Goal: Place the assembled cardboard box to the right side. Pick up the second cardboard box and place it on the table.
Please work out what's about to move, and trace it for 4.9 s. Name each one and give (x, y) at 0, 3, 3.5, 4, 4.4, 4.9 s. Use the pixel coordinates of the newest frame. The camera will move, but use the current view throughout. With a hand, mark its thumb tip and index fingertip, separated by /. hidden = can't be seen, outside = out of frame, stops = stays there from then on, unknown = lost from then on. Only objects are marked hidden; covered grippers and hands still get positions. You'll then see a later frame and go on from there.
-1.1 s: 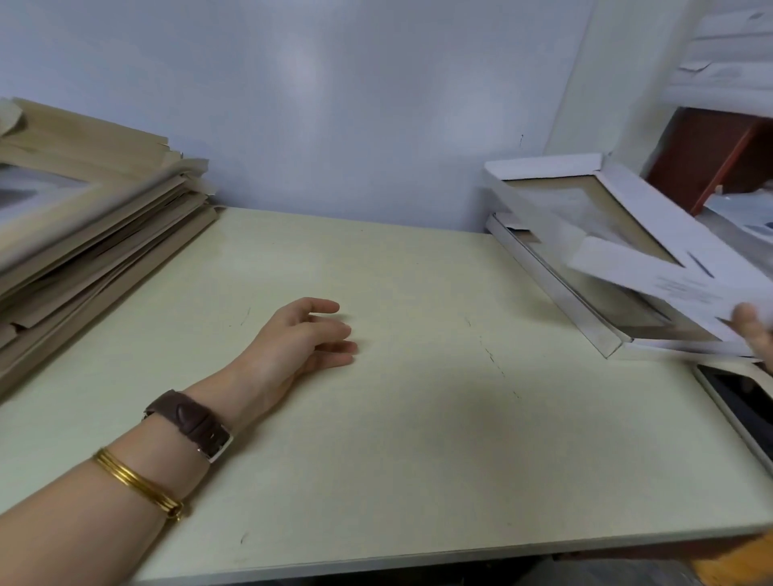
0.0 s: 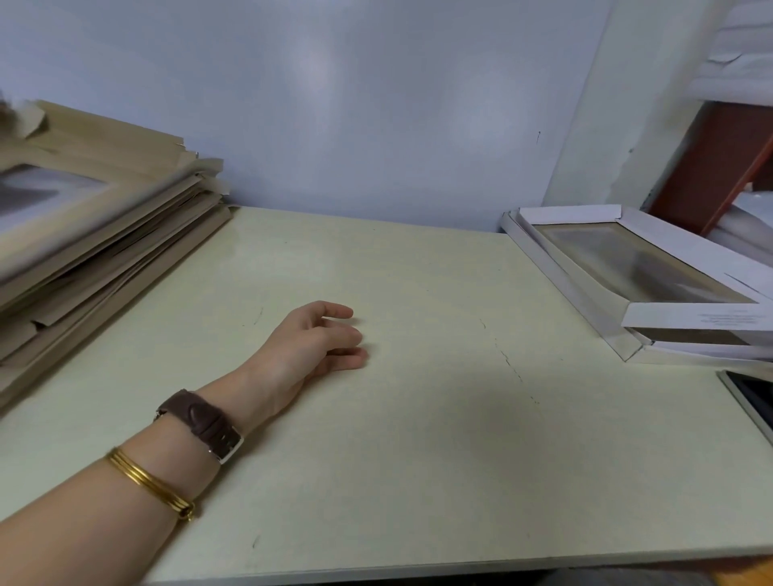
unfolded brown window box: (30, 199) hidden hidden (112, 225) (246, 234) (352, 269)

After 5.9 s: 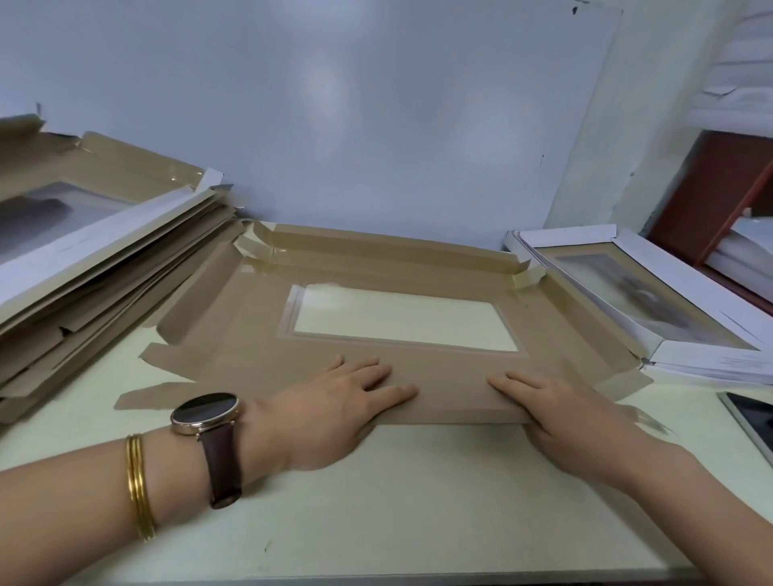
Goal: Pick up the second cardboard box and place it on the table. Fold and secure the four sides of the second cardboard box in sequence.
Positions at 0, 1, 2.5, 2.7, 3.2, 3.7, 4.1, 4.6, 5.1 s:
left hand: (377, 405)/(419, 374) (319, 344)/(318, 337) (373, 361)/(378, 325) (366, 358)/(366, 324) (328, 354)/(324, 319) (278, 351)/(269, 315) (270, 350)/(241, 324) (271, 353)/(254, 312) (246, 335)/(246, 309)
right hand: (528, 406)/(484, 370) (511, 366)/(521, 362) (364, 365)/(383, 331) (377, 367)/(396, 333) (487, 371)/(503, 342) (533, 372)/(550, 348) (538, 371)/(561, 349) (535, 375)/(565, 349) (534, 371)/(556, 350)

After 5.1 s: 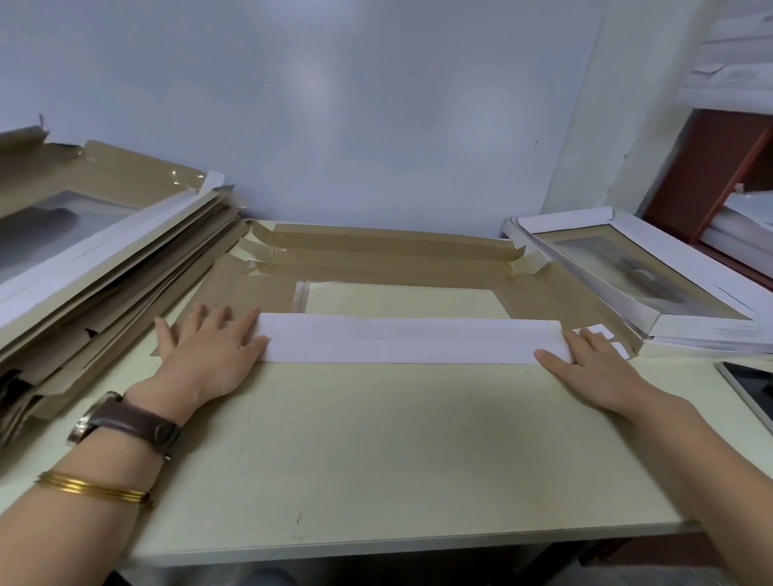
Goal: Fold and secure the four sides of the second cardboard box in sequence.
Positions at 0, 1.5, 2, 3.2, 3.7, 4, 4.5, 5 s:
left hand: (260, 329)/(258, 305) (262, 347)/(260, 344) (321, 376)/(295, 360) (340, 404)/(345, 342) (320, 404)/(332, 341) (315, 401)/(328, 345) (329, 388)/(328, 348) (310, 336)/(307, 348)
right hand: (537, 350)/(557, 330) (556, 352)/(559, 353) (493, 384)/(500, 347) (518, 396)/(508, 347) (536, 397)/(523, 349) (538, 393)/(524, 351) (528, 384)/(523, 366) (531, 345)/(522, 341)

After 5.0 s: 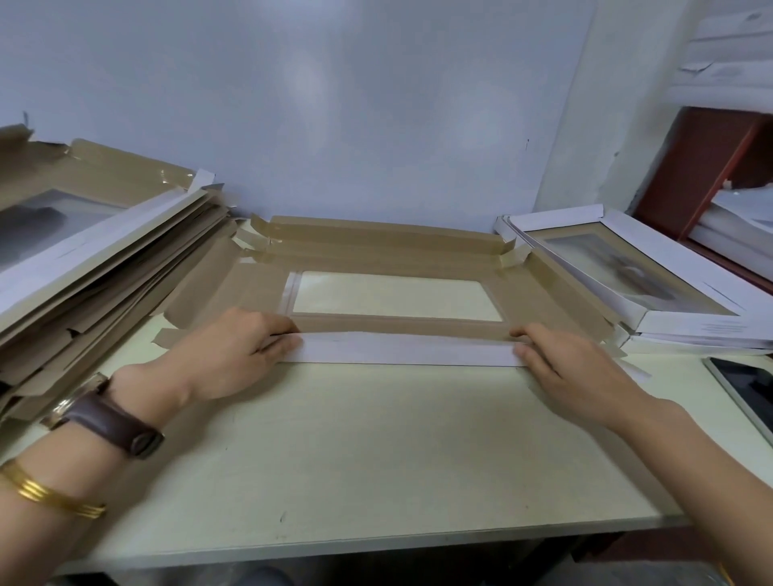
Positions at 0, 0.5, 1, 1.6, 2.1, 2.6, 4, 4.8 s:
left hand: (297, 335)/(295, 348) (297, 341)/(330, 322) (381, 370)/(387, 333) (290, 361)/(298, 316) (225, 343)/(237, 312) (219, 338)/(228, 304) (346, 352)/(341, 352) (363, 341)/(340, 352)
right hand: (519, 343)/(511, 339) (496, 341)/(491, 321) (376, 363)/(394, 327) (527, 366)/(531, 334) (549, 367)/(550, 334) (543, 360)/(549, 343) (497, 350)/(501, 365) (423, 350)/(438, 362)

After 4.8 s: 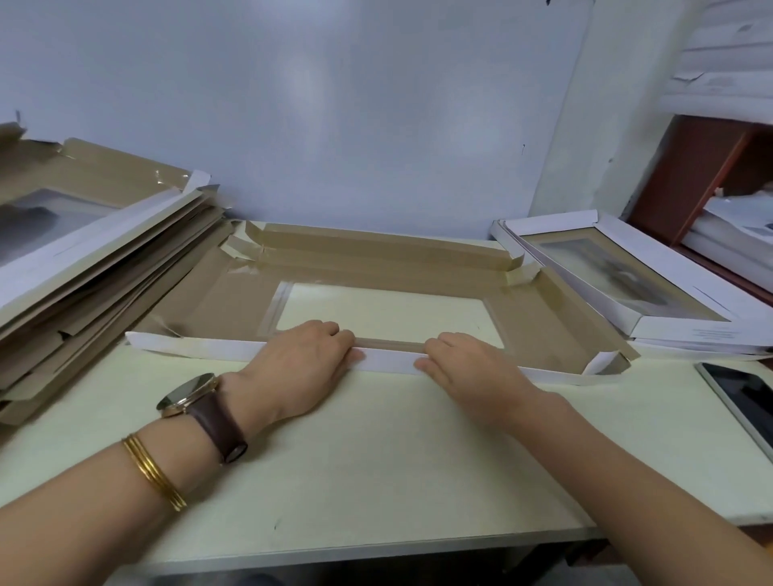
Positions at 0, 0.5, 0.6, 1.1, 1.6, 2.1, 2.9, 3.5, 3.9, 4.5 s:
left hand: (360, 345)/(336, 356) (261, 337)/(255, 339) (255, 336)/(256, 332) (237, 327)/(219, 344) (251, 320)/(239, 321) (380, 341)/(382, 307) (289, 335)/(295, 306) (224, 330)/(217, 301) (216, 331)/(209, 302) (313, 343)/(309, 301)
right hand: (420, 354)/(434, 366) (520, 363)/(538, 380) (529, 365)/(551, 380) (537, 355)/(567, 369) (525, 351)/(516, 333) (371, 346)/(385, 312) (463, 359)/(467, 329) (534, 360)/(529, 333) (531, 362)/(522, 333) (523, 365)/(523, 339)

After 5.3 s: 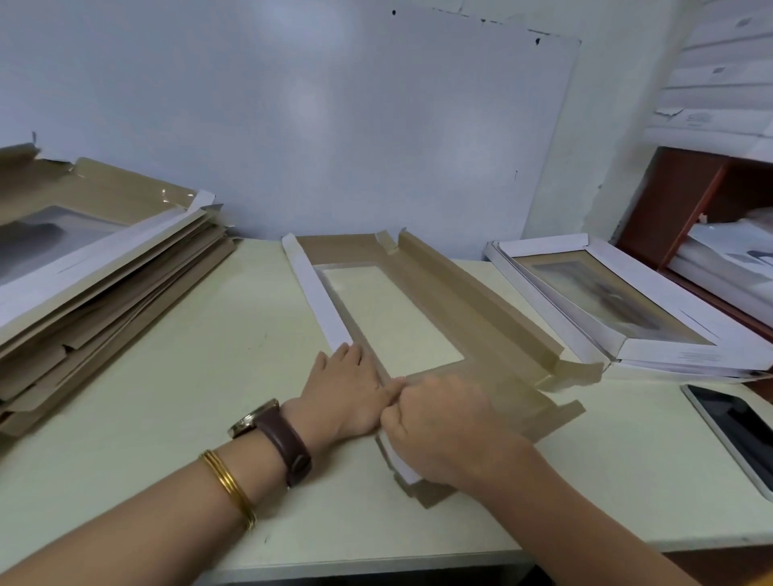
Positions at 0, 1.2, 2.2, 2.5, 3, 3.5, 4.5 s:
unfolded brown window box: (386, 319) (370, 332) (371, 318) (378, 321) (376, 318) (377, 317) (368, 312)
left hand: (392, 370)/(368, 369) (273, 369)/(306, 339) (351, 383)/(340, 368) (314, 390)/(322, 387) (297, 371)/(313, 373) (293, 344)/(262, 343) (249, 325)/(200, 329)
right hand: (385, 403)/(408, 417) (449, 378)/(436, 317) (357, 346)/(394, 354) (368, 382)/(415, 396) (501, 376)/(469, 372) (487, 369)/(505, 362) (518, 357)/(546, 362)

